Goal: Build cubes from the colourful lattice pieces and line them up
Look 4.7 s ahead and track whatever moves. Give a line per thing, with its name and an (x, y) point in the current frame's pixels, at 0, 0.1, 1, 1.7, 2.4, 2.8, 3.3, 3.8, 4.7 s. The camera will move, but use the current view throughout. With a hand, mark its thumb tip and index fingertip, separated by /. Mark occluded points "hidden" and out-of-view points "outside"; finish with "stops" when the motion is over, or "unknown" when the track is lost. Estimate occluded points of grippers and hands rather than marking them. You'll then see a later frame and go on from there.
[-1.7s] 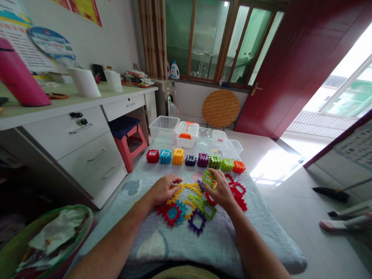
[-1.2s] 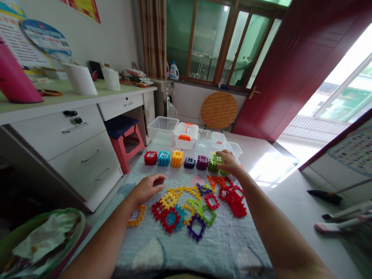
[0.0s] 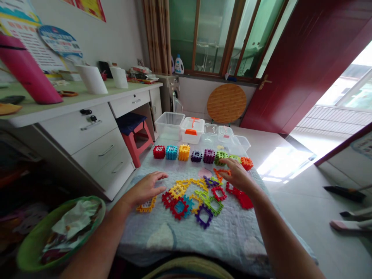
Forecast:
yellow square frame piece: (146, 205) (146, 205) (168, 175) (167, 174) (171, 178) (171, 178) (171, 177) (171, 175) (184, 148)
yellow square grid piece: (177, 191) (177, 191) (177, 191) (177, 191) (178, 190) (179, 191) (171, 183) (171, 176) (184, 145)
left hand: (166, 188)/(169, 177) (158, 201)/(164, 183) (173, 178)/(172, 171) (169, 169)/(169, 165) (177, 193)/(176, 180) (180, 201)/(178, 184) (173, 189)/(171, 175) (174, 181)/(168, 173) (182, 152)/(185, 141)
right hand: (222, 172)/(218, 161) (219, 181)/(214, 172) (216, 183)/(211, 181) stops

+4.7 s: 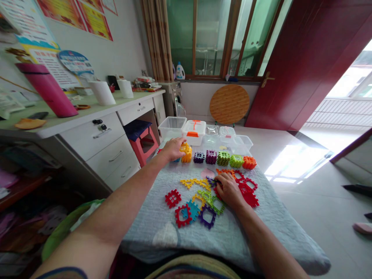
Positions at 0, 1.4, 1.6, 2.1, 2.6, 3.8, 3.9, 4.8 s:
turquoise square piece: (187, 210) (187, 210) (191, 203) (183, 191) (183, 191) (190, 189) (190, 189) (170, 156)
red square frame piece: (183, 215) (183, 215) (182, 211) (179, 205) stops
left hand: (184, 154)/(186, 143) (198, 230)/(201, 196) (196, 206)/(201, 194) (185, 203)/(185, 180) (184, 197)/(185, 182) (193, 195)/(192, 179) (192, 194)/(191, 179) (170, 163)/(174, 153)

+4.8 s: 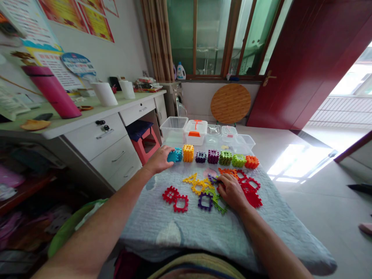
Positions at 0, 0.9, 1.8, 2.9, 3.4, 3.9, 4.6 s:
turquoise square piece: (173, 156) (178, 150) stops
red square frame piece: (181, 204) (181, 204) (181, 204) (176, 179) stops
red square grid piece: (170, 195) (170, 195) (170, 195) (170, 195) (169, 194) (168, 198) (170, 185)
left hand: (172, 162)/(176, 153) (176, 158)/(181, 148) (179, 220)/(182, 193) (178, 178)/(180, 173) (171, 203)/(172, 185) (169, 190)/(171, 195) (175, 191)/(173, 179)

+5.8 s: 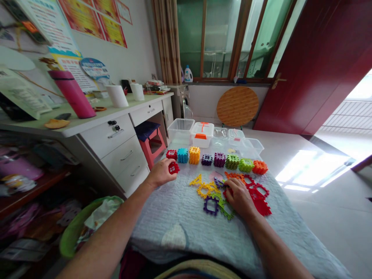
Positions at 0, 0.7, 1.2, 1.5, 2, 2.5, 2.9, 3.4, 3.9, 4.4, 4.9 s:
red square frame piece: (174, 168) (172, 152) (172, 151) (172, 151) (172, 151) hidden hidden hidden hidden hidden hidden
red square grid piece: (173, 167) (171, 150) stops
purple square frame piece: (211, 205) (211, 205) (211, 205) (211, 205) (211, 205) (211, 205) (211, 205) (210, 202) (200, 193) (200, 194) (194, 184)
left hand: (175, 173)/(176, 163) (167, 156)/(174, 150) (167, 155)/(174, 151) (167, 155)/(175, 151) (168, 156)/(176, 151) (170, 157)/(177, 146) (176, 161)/(179, 154) (208, 197)/(209, 188) (191, 183)/(197, 182) (203, 202)/(204, 187) (195, 179)/(197, 177)
right hand: (228, 189)/(223, 187) (228, 189)/(223, 187) (228, 189)/(223, 187) (228, 189)/(222, 186) (228, 189)/(222, 187) (228, 189)/(223, 187) (230, 186)/(225, 184) (239, 185)/(235, 185) (238, 185)/(232, 182) (244, 183)/(239, 181) (240, 184)/(235, 182)

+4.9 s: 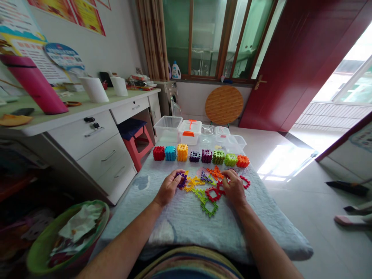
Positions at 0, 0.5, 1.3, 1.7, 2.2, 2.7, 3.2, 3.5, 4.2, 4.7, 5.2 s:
purple square frame piece: (181, 181) (179, 183) (178, 186) (186, 180) (188, 179) (197, 153) stops
lime green frame piece: (209, 207) (209, 207) (209, 207) (209, 207) (209, 207) (209, 207) (209, 207) (209, 207) (212, 208) (191, 193) (189, 195)
left hand: (182, 175)/(184, 173) (179, 175)/(180, 175) (176, 171)/(183, 170) (188, 186)/(187, 175) (190, 186)/(191, 170) (194, 158)/(197, 152) (192, 157)/(194, 155) (193, 157)/(195, 155) (218, 222)/(221, 206) (189, 192)/(194, 189) (184, 181)/(186, 180)
right hand: (225, 177)/(221, 176) (224, 178)/(220, 176) (184, 193)/(180, 182) (191, 187)/(189, 177) (200, 182)/(198, 172) (240, 173)/(238, 169) (240, 175)/(237, 171) (240, 175)/(236, 171) (236, 177)/(233, 175) (231, 179)/(230, 174) (230, 180)/(232, 176)

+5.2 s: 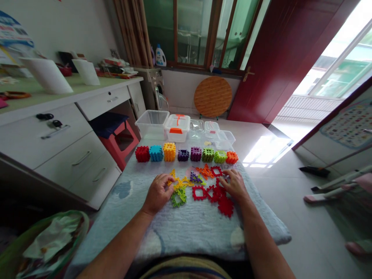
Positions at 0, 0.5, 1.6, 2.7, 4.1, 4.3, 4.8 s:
red square frame piece: (199, 193) (199, 193) (199, 193) (200, 194) (142, 147) stops
left hand: (172, 185)/(174, 183) (170, 184)/(173, 183) (174, 185)/(175, 182) (198, 200)/(204, 190) (141, 152)/(143, 145) (139, 152)/(143, 146) (139, 152)/(143, 149)
right hand: (220, 178)/(222, 174) (218, 178)/(218, 175) (209, 182)/(208, 177) (219, 174)/(218, 173) stops

